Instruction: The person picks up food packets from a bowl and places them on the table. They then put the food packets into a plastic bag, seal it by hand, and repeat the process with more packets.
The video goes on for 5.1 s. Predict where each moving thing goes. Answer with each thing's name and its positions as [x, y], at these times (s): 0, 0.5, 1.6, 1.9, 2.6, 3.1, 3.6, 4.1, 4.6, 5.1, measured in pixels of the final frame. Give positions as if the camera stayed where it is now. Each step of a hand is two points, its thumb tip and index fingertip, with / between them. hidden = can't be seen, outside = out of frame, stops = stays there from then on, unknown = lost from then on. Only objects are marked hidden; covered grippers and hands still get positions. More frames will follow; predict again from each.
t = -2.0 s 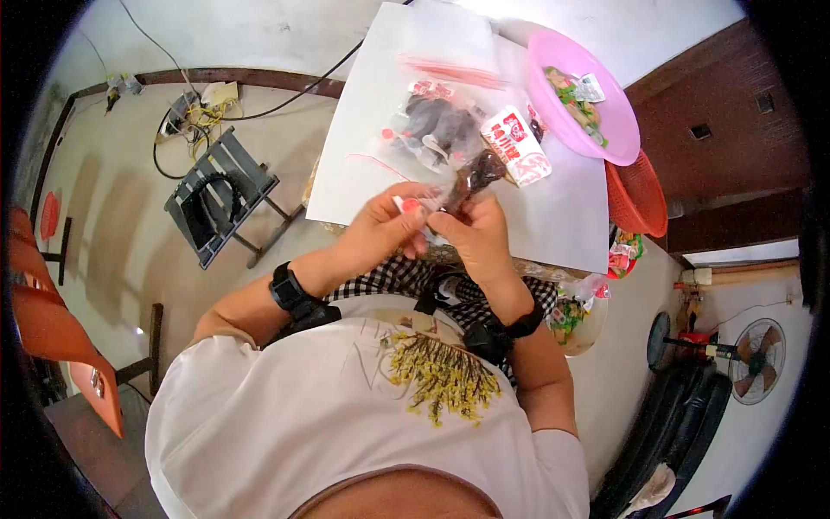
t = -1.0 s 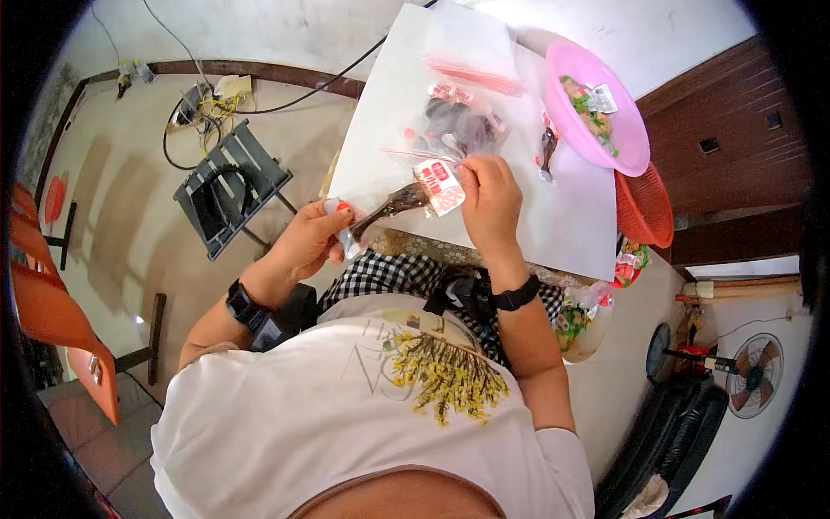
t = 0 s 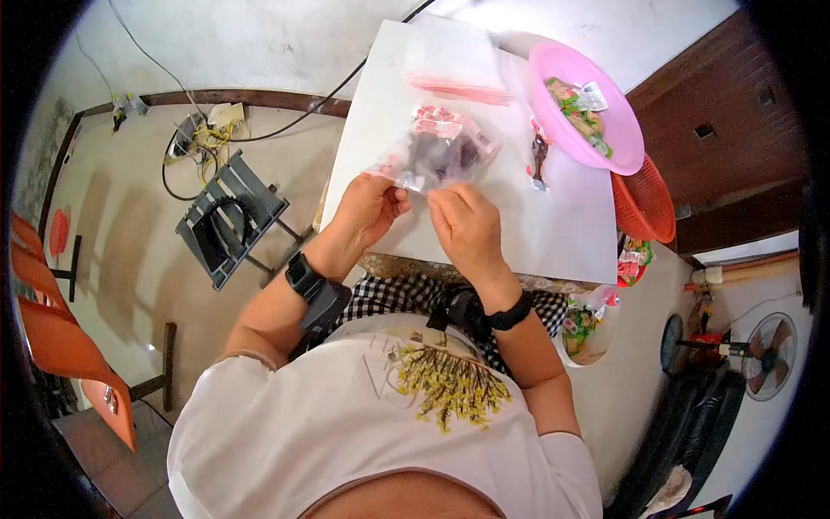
dark meat packet with red-white label: [427, 149] [428, 147] [443, 136] hidden hidden hidden hidden hidden hidden hidden
dark meat packet with red-white label: [538, 153] [538, 153] [538, 153] [538, 153] [524, 167] [540, 178] [340, 167] [368, 221] [437, 184] [460, 169]
clear zip bag of dark meat packets: [434, 153] [436, 154] [450, 146] [449, 148] [440, 155] [440, 155] [442, 152] [442, 153] [444, 158] [447, 158]
left hand: [391, 172]/[399, 167] [405, 173]/[416, 176] [420, 141]/[433, 145] [417, 147]/[417, 151] [409, 227]/[416, 233] [438, 237]/[448, 234] [303, 214]/[316, 207] [319, 239]/[332, 242] [393, 211]/[402, 220] [424, 210]/[432, 216]
right hand: [436, 204]/[434, 199] [424, 208]/[423, 201] [415, 176]/[405, 170] [413, 193]/[412, 176] [527, 187]/[537, 186] [533, 204]/[526, 193] [407, 224]/[427, 197] [428, 202]/[434, 201] [442, 208]/[448, 210] [447, 218]/[453, 214]

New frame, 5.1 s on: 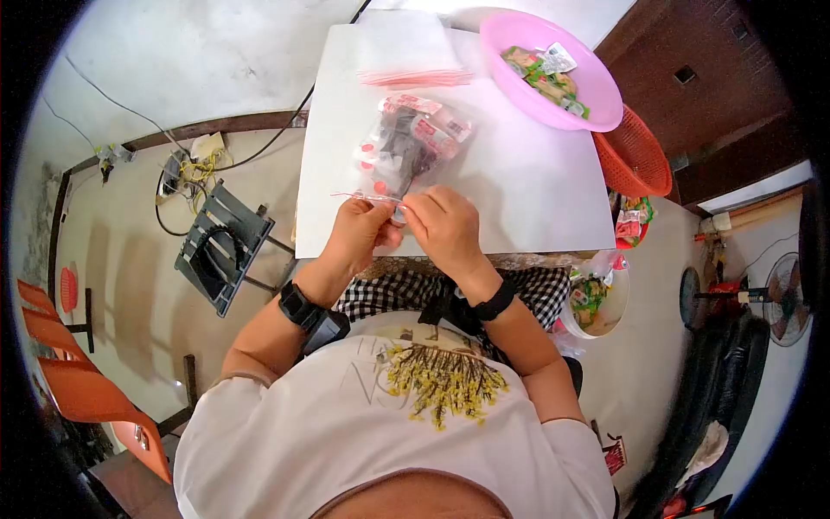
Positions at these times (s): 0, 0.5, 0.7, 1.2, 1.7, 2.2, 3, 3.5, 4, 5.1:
dark meat packet with red-white label: [412, 158] [428, 145] [426, 145] [426, 142] hidden hidden hidden hidden hidden hidden
clear zip bag of dark meat packets: [410, 149] [416, 141] [417, 142] [421, 139] [415, 146] [420, 142] [426, 141] [423, 171] [422, 174] [414, 168]
left hand: [389, 206]/[398, 211] [410, 164]/[406, 160] [411, 157]/[407, 162] [417, 159]/[417, 167] [351, 230]/[360, 218] [357, 182]/[351, 179] [353, 100]/[348, 96] [353, 125]/[342, 116] [356, 120]/[356, 113] [364, 111]/[367, 112]
right hand: [409, 210]/[413, 206] [411, 209]/[412, 207] [414, 208]/[414, 206] [413, 206]/[413, 201] [419, 228]/[416, 218] [441, 212]/[441, 207] [510, 130]/[524, 129] [513, 157]/[532, 158] [512, 155]/[536, 157] [427, 129]/[436, 125]

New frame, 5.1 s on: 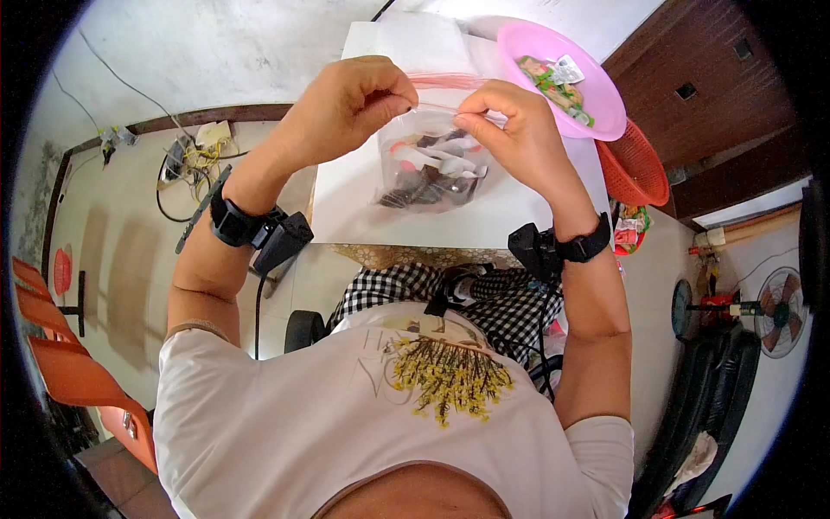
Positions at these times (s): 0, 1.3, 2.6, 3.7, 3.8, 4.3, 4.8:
clear zip bag of dark meat packets: [432, 162] [432, 168] [451, 170] stops
left hand: [404, 100]/[406, 101] [419, 98]/[417, 93] [461, 113]/[474, 101] [462, 111]/[461, 112] stops
right hand: [459, 123]/[466, 120] [461, 122]/[464, 124] [494, 141]/[495, 131] [536, 153]/[544, 156] [536, 153]/[544, 154] [540, 154]/[543, 155] [493, 127]/[500, 108]

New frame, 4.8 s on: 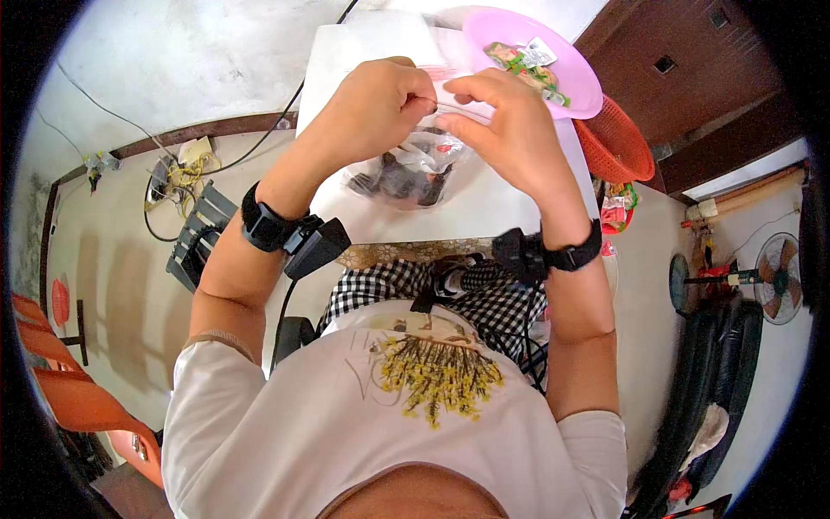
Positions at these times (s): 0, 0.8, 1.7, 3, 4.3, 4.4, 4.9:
clear zip bag of dark meat packets: [411, 160] [426, 149] [627, 340] hidden hidden hidden hidden
left hand: [421, 102]/[419, 104] [355, 81]/[347, 80] [447, 229]/[480, 206] [442, 241]/[470, 201] [393, 129]/[382, 99] stops
right hand: [449, 115]/[456, 94] [481, 117]/[492, 119] [647, 342]/[647, 347] [549, 393]/[555, 395] [537, 39]/[540, 41] [524, 37]/[527, 43] [508, 51]/[508, 56]

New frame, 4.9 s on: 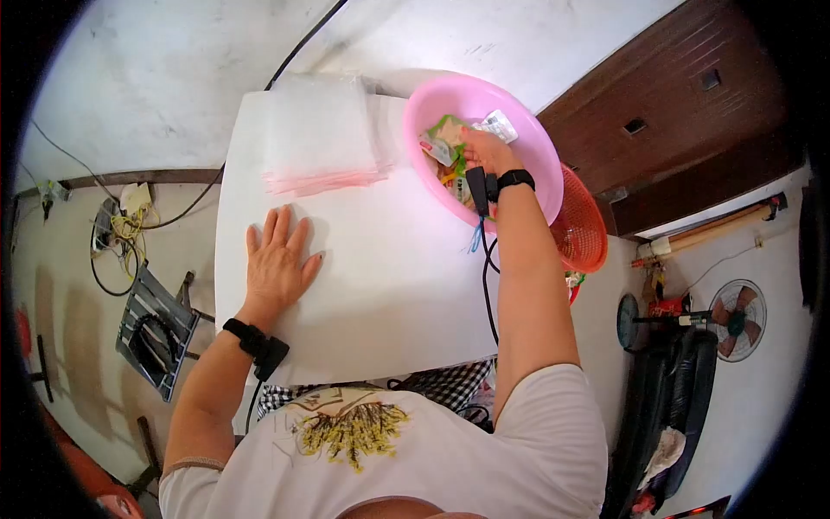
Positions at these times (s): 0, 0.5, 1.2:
green snack packet: [449, 134] [480, 133] hidden
right hand: [459, 133]/[458, 137] [498, 122]/[494, 120] [458, 156]/[455, 137]

